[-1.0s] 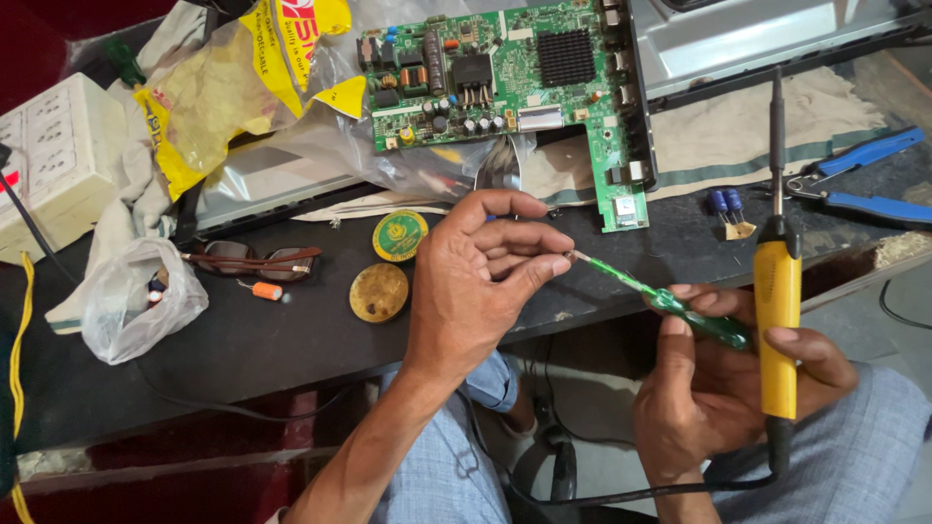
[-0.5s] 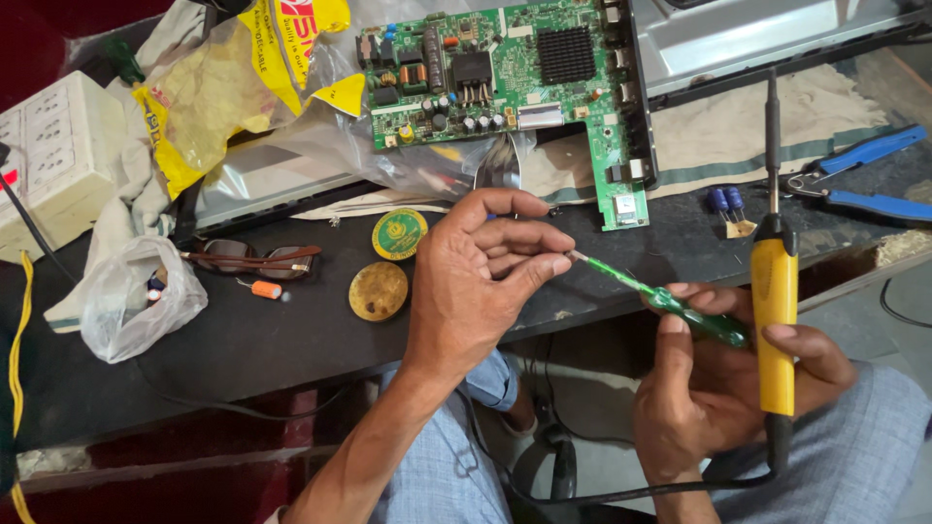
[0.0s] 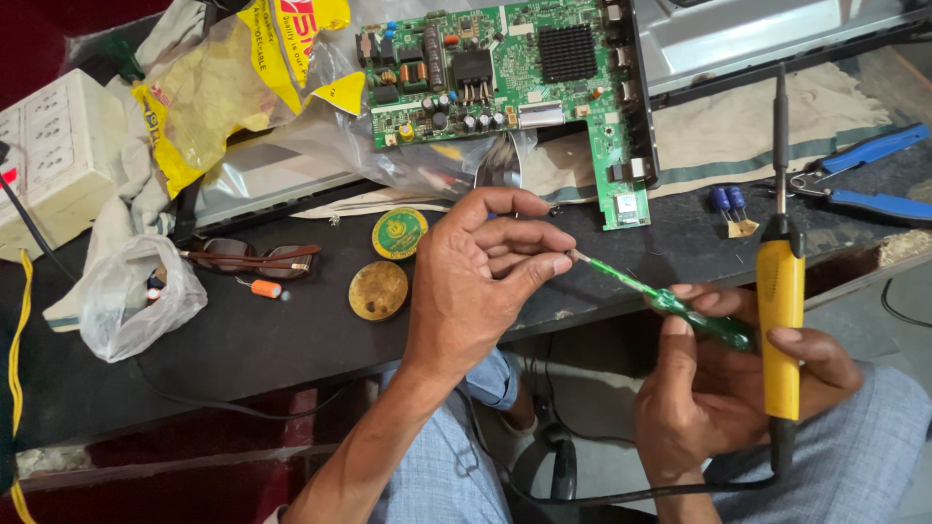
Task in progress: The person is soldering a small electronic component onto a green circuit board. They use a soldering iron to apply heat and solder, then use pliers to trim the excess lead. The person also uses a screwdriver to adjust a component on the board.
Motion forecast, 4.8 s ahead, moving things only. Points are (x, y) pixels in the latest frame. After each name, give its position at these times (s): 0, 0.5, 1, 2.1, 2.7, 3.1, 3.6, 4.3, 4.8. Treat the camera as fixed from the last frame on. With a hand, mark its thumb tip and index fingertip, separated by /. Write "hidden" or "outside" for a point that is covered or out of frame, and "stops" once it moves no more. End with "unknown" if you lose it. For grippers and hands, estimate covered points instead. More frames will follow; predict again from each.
green tester screwdriver: (667, 301) (698, 295) (717, 294) (731, 297) (734, 296) (698, 299) (515, 363) outside (67, 338)
yellow soldering iron: (781, 277) (822, 273) (850, 274) (867, 276) (870, 275) (826, 279) (627, 325) (662, 322) (761, 315)
left hand: (563, 259)/(540, 210) (570, 264)/(556, 224) (563, 264)/(566, 223) (552, 268)/(567, 184) (545, 243)/(558, 182) (549, 298)/(544, 272) (525, 398)/(514, 382) (45, 420)/(20, 428) (79, 370)/(50, 392)
right hand: (703, 344)/(744, 314) (716, 312)/(788, 303) (733, 327)/(817, 340) (829, 340)/(780, 311) (822, 329)/(782, 299) (740, 352)/(796, 325) (621, 387)/(565, 351) (606, 380)/(590, 340) (747, 388)/(680, 335)

